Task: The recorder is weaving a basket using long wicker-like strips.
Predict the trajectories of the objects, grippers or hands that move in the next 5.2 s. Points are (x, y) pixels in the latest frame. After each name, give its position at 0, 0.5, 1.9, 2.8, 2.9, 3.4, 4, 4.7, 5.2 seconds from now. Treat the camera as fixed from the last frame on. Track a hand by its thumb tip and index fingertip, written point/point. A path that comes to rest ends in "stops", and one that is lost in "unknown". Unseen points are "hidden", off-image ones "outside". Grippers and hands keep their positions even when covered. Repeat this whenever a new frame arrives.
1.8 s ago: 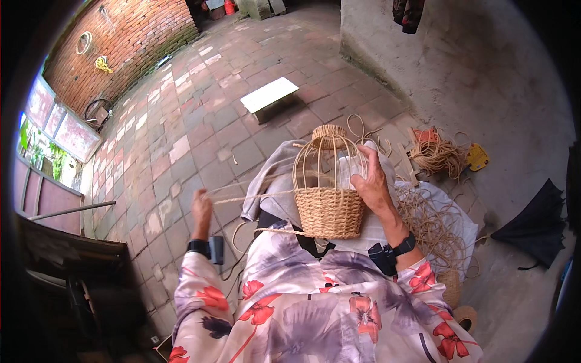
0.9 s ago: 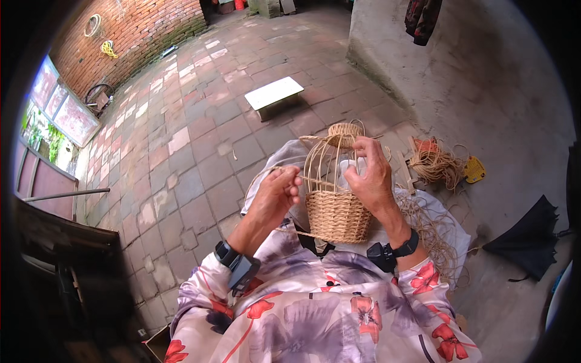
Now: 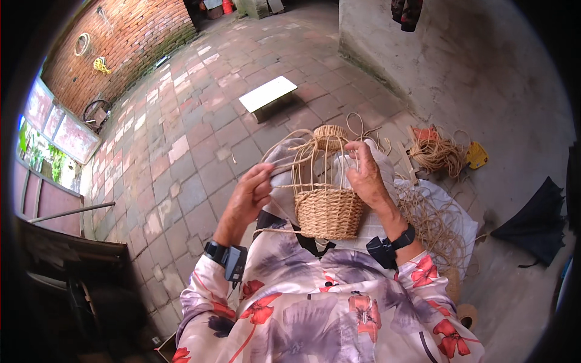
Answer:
long twisted wicker strip: (283, 165) (230, 218) (289, 134) (298, 166) (301, 165) (312, 169) (321, 161) (287, 185) (309, 174)
left hand: (266, 171)/(272, 166) (172, 222)/(173, 222) (316, 167)/(320, 160) (286, 178)/(292, 184) (288, 179)/(294, 185) (300, 176)/(304, 181) (315, 178)/(313, 158) (257, 191)/(254, 180) (265, 180)/(267, 167)
right hand: (353, 170)/(349, 149) (354, 167)/(349, 152) (360, 176)/(357, 158) (367, 165)/(368, 150) (371, 162)/(373, 149) (348, 170)/(359, 146) (348, 171)/(356, 144) (352, 171)/(361, 146) (362, 166)/(369, 147)

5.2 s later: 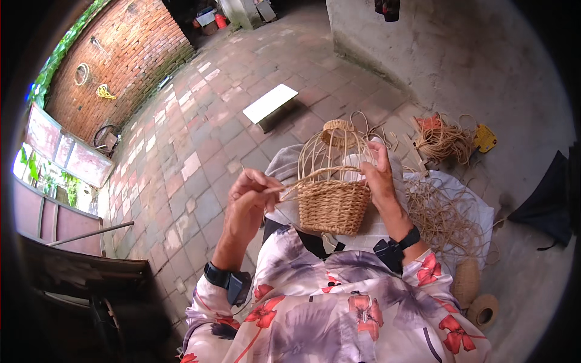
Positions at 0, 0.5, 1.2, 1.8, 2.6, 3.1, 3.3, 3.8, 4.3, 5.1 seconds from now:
long twisted wicker strip: (304, 179) (310, 187) (315, 147) (261, 159) (304, 159) (285, 164) (318, 148) (233, 190) (273, 188) (304, 165)
left hand: (263, 189)/(263, 177) (285, 192)/(286, 188) (305, 175)/(304, 169) (243, 172)/(240, 165) (286, 173)/(283, 171) (262, 169)/(263, 163) (310, 154)/(310, 150) (168, 234)/(165, 233) (194, 209)/(195, 209) (310, 169)/(311, 156)
right hand: (361, 164)/(366, 144) (357, 169)/(361, 148) (351, 170)/(357, 150) (354, 170)/(358, 149) (355, 170)/(360, 149) (354, 168)/(359, 148) (353, 168)/(359, 148) (353, 168)/(359, 148) (334, 160)/(338, 140) (356, 169)/(353, 153)

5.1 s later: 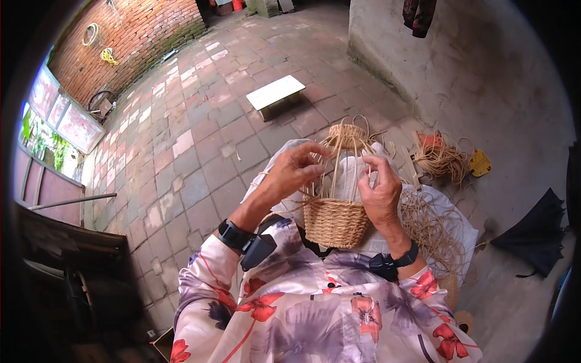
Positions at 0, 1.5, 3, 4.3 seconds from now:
long twisted wicker strip: (318, 163) (232, 164) (290, 188) (281, 186)
left hand: (322, 168)/(324, 155) (162, 183)/(163, 171) (292, 190)/(292, 178) (263, 207)/(267, 215)
right hand: (367, 175)/(368, 159) (361, 177)/(370, 150) (353, 176)/(370, 150) (366, 183)/(374, 159)

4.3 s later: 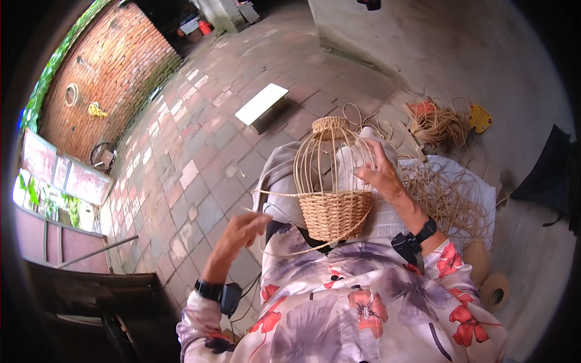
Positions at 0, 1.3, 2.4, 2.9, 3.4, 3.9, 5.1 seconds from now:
partly woven wicker basket: (333, 189) (333, 187) (331, 186) (333, 182) (335, 176) (335, 168) (331, 176)
long twisted wicker strip: (277, 193) (292, 172) (277, 187) (284, 157) (270, 150) (283, 197) (265, 198)
left hand: (264, 217)/(271, 223) (283, 194)/(284, 191) (264, 206)/(260, 203) (277, 180)/(279, 176) (247, 216)/(244, 209) (261, 234)/(259, 236) (312, 221)/(319, 215)
right hand: (356, 170)/(361, 143) (359, 160)/(356, 143) (354, 155)/(350, 146) (355, 151)/(350, 145) (360, 148)/(350, 148) (366, 173)/(359, 150) (347, 120)/(335, 120)

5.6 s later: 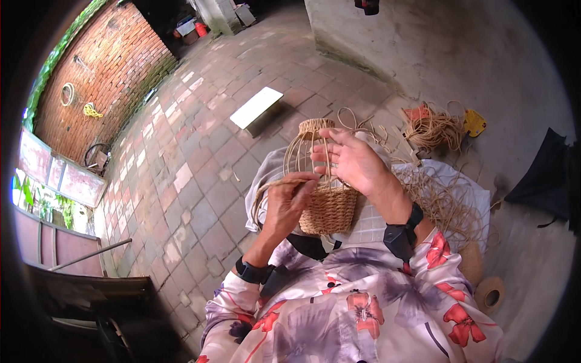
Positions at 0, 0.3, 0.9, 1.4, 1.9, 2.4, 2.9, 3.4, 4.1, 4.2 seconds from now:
long twisted wicker strip: (281, 181) (289, 188) (298, 162) (292, 161) (315, 157) (233, 228) (276, 197) (257, 208) (294, 175) (294, 175)
left hand: (310, 182)/(314, 181) (320, 180)/(319, 178) (288, 191)/(293, 176) (275, 185)/(280, 184) (301, 185)/(301, 173) (181, 244)/(179, 247) (286, 206)/(296, 211) (299, 169)/(291, 168) (280, 188)/(276, 165) (271, 191)/(272, 169)
right hand: (337, 133)/(323, 134) (321, 147)/(315, 137) (326, 143)/(318, 140) (339, 145)/(332, 142) (349, 148)/(344, 142) (352, 148)/(350, 142) (355, 147)/(352, 149) (361, 148)/(357, 148) stops

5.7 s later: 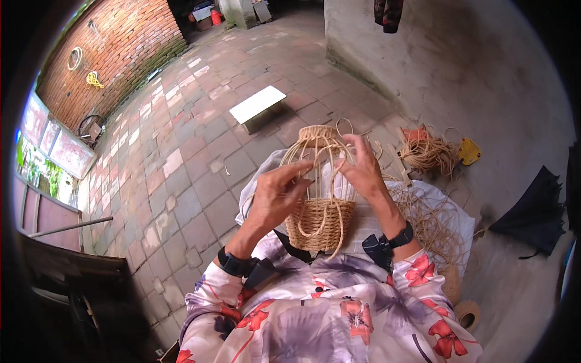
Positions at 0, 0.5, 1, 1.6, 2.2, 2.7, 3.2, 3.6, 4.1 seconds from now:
long twisted wicker strip: (332, 186) (284, 196) (253, 196) (229, 188) (272, 140) (303, 150) (306, 152) (328, 197) (301, 180)
left hand: (303, 182)/(307, 169) (245, 211)/(248, 205) (214, 198)/(219, 204) (206, 176)/(214, 171) (297, 169)/(296, 164) (276, 168)/(278, 163) (284, 178)/(288, 167) (296, 183)/(304, 168) (265, 193)/(273, 182)
right hand: (338, 159)/(346, 138) (335, 160)/(339, 141) (338, 161)/(340, 144) (349, 164)/(350, 147) (348, 165)/(345, 153) (356, 163)/(349, 157) (354, 165)/(356, 158) (334, 172)/(344, 146) (335, 171)/(337, 151)

